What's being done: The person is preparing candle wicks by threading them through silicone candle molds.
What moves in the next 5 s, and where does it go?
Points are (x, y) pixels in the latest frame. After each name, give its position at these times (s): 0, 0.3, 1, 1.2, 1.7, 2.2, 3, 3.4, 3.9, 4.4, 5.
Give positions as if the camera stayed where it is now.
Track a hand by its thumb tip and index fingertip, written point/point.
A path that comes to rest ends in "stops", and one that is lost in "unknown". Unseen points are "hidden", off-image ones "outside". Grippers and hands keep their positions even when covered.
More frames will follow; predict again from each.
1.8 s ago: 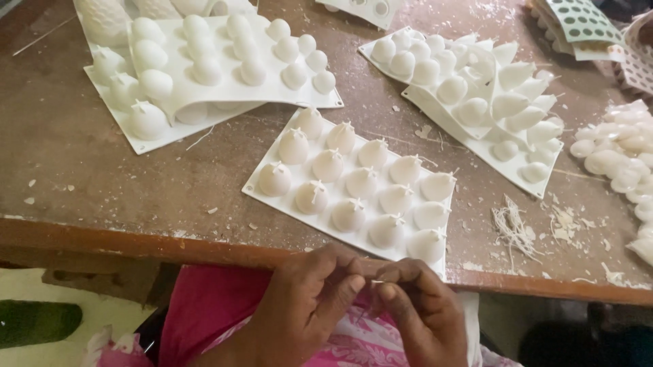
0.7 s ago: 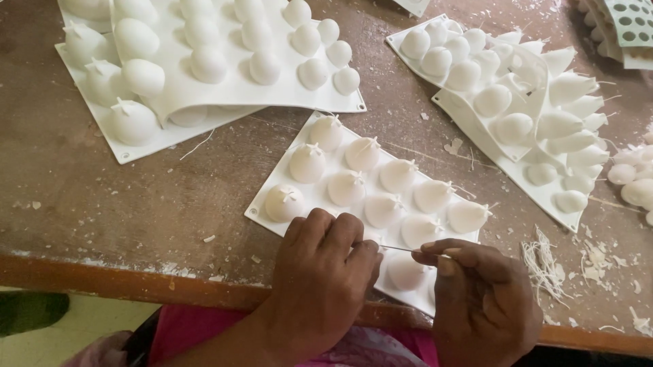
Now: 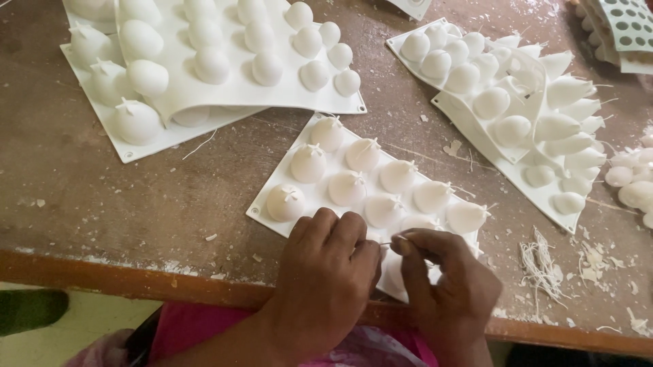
white silicone mold with fifteen pointed cavities: (375, 212) (374, 217) (388, 214) (383, 202) (402, 195) (393, 193) (391, 191) (391, 191) (389, 192) (376, 225) (379, 220)
thin metal needle: (388, 244) (388, 242) (426, 206) (420, 190) (407, 216) (393, 244) hidden hidden hidden (592, 340) hidden
short white wick string: (402, 239) hidden hidden hidden hidden (391, 228) hidden hidden hidden hidden hidden
left hand: (371, 259)/(361, 254) (374, 285)/(372, 249) (402, 250)/(394, 238) (391, 227)/(380, 225) (385, 198)/(376, 188) (379, 197)/(370, 192) (379, 187)/(367, 183) (379, 190)/(365, 183) (376, 193)/(362, 189) (380, 241)/(358, 223) (374, 191)/(374, 182)
right hand: (409, 241)/(420, 239) (407, 229)/(414, 227) (440, 202)/(441, 201) (488, 214)/(489, 206) (393, 232)/(384, 218) (393, 261)/(398, 253) (456, 263)/(457, 256) (389, 233)/(397, 229) (494, 264)/(508, 265) (645, 305)/(646, 294) (601, 295)/(637, 280)

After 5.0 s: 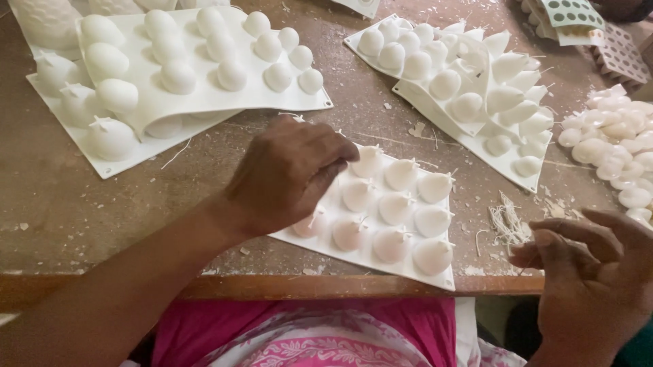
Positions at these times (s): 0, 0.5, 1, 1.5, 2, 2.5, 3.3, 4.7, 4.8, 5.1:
thin metal needle: hidden hidden (437, 340) (424, 312) (409, 277) (409, 289) (409, 287) (428, 316) (430, 314) (424, 316)
short white wick string: hidden hidden hidden hidden (442, 304) (421, 325) (414, 325) (417, 347) (411, 342) (417, 332)
left hand: (349, 167)/(348, 159) (404, 350)/(401, 334) (395, 349)/(390, 330) (414, 336)/(413, 295) (424, 331)/(426, 306) (425, 339)/(415, 331) (423, 340)/(416, 326) (386, 347)/(426, 318) (389, 348)/(420, 319) (402, 343)/(404, 323)
right hand: (552, 229)/(577, 211) (455, 362)/(470, 361) (466, 305)/(469, 306) (486, 238)/(478, 233) (462, 310)/(473, 298) (429, 323)/(429, 293) (416, 324)/(413, 317) (441, 306)/(439, 301) stops

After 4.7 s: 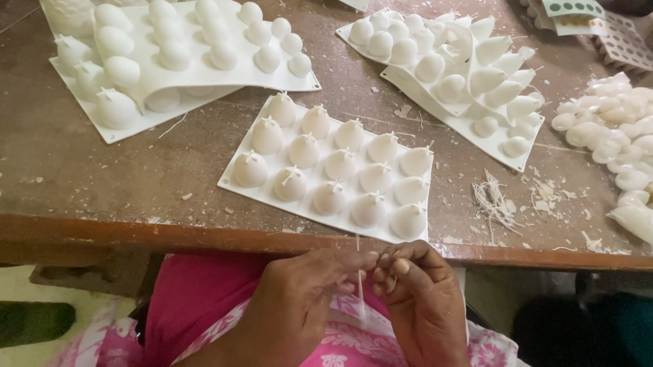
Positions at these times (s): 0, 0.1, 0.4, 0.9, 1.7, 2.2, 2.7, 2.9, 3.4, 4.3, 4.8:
thin metal needle: (388, 273) (390, 272) (384, 274) (379, 261) (379, 265) (377, 266) (377, 270) (380, 266) (385, 257) (441, 188) (440, 186)
short white wick string: (360, 285) (355, 281) (363, 274) (361, 273) (364, 271) (363, 271) (373, 271) (381, 266) (401, 257) (477, 175) (471, 173)
left hand: (334, 288)/(368, 257) (336, 288)/(363, 259) (349, 284)/(351, 265) (349, 291)/(356, 274) (348, 290)/(355, 276) (348, 288)/(351, 279) (356, 278)/(363, 256) (365, 281)/(362, 265) (362, 256)/(358, 245) (407, 218)/(404, 217) (406, 218)/(403, 217)
right hand: (400, 264)/(398, 259) (400, 263)/(399, 258) (399, 266)/(398, 263) (395, 264)/(391, 262) (394, 265)/(391, 265) (392, 265)/(386, 265) (382, 275)/(377, 270) (377, 276)/(373, 270) (412, 260)/(406, 258) (481, 175)/(482, 175) (475, 175)/(478, 174)

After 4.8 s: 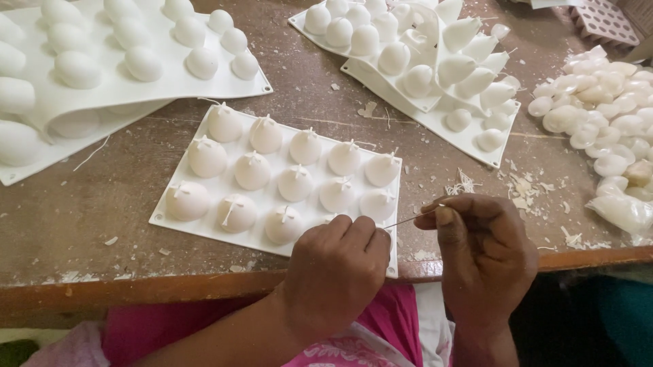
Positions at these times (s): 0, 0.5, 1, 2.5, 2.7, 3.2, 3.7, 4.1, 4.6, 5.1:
thin metal needle: (406, 220) (406, 220) (395, 224) (402, 199) (403, 200) (393, 229) (382, 261) hidden hidden hidden
short white wick string: (441, 205) (439, 204) hidden (422, 208) (420, 213) (403, 229) (381, 248) (389, 242) (399, 234) hidden
left hand: (371, 256)/(366, 256) (370, 256)/(366, 256) (371, 266)/(362, 267) (372, 241)/(377, 227) (366, 239)/(360, 237) (374, 234)/(358, 235) (368, 238)/(353, 239) (373, 259)/(352, 260) (369, 282)/(355, 282) (378, 178)/(357, 172)
right hand: (445, 208)/(448, 206) (445, 206)/(447, 203) (403, 206)/(409, 203) (420, 184)/(421, 183) (418, 190)/(421, 190) (396, 263)/(394, 251) (379, 292)/(385, 295) (522, 305)/(539, 309) (446, 259)/(448, 252) (412, 228)/(413, 217)

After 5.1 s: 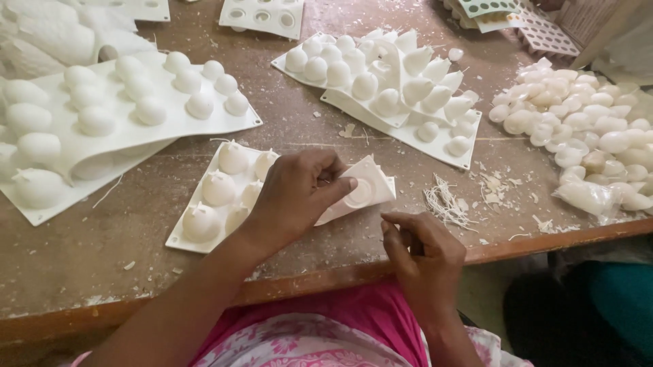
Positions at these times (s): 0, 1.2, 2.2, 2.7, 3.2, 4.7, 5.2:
white silicone mold with fifteen pointed cavities: (281, 199) (287, 204) (297, 212) (297, 210) (299, 211) (317, 238) (320, 232)
left hand: (353, 184)/(336, 181) (354, 186)/(335, 194) (359, 195)/(343, 198) (357, 190)/(342, 196) (367, 196)/(351, 202) (218, 205)/(212, 204) (224, 195)/(214, 194)
right hand: (390, 226)/(390, 216) (370, 199)/(376, 188) (373, 203)/(379, 204) (379, 201)/(379, 193) (380, 204)/(381, 203) (419, 264)/(425, 262) (419, 262)/(428, 260)

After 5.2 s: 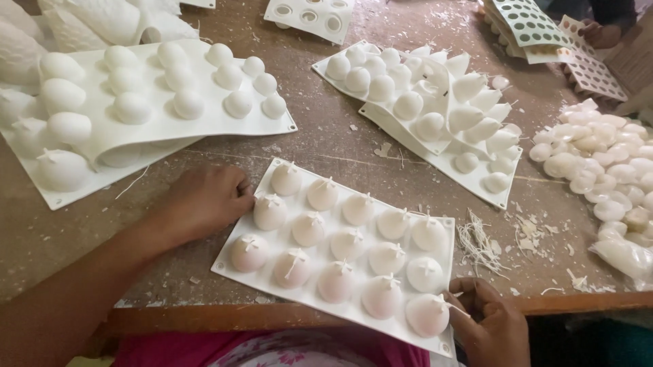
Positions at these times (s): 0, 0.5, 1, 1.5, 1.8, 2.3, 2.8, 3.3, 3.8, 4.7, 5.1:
white silicone mold with fifteen pointed cavities: (343, 251) (336, 251) (333, 254) (332, 255) (333, 254) (337, 255) (344, 247) (338, 245) (337, 247) (314, 212) (314, 212)
left hand: (250, 201)/(239, 199) (255, 199)/(242, 195) (248, 205)/(251, 197) (251, 201)/(255, 186) (251, 207)/(278, 183) (262, 215)/(276, 207) (249, 178)/(248, 174) (206, 177)/(204, 160) (246, 201)/(228, 196) (220, 159)/(202, 159) (258, 222)/(260, 201)
right hand: (441, 295)/(449, 293) (439, 296)/(448, 295) (440, 298)/(448, 295) (441, 294)/(448, 289) (442, 294)/(450, 289) (443, 294)/(451, 290) (443, 294)/(451, 289) (439, 292)/(450, 287) (437, 289)/(448, 286) (457, 219)/(455, 223) (477, 319)/(475, 310)

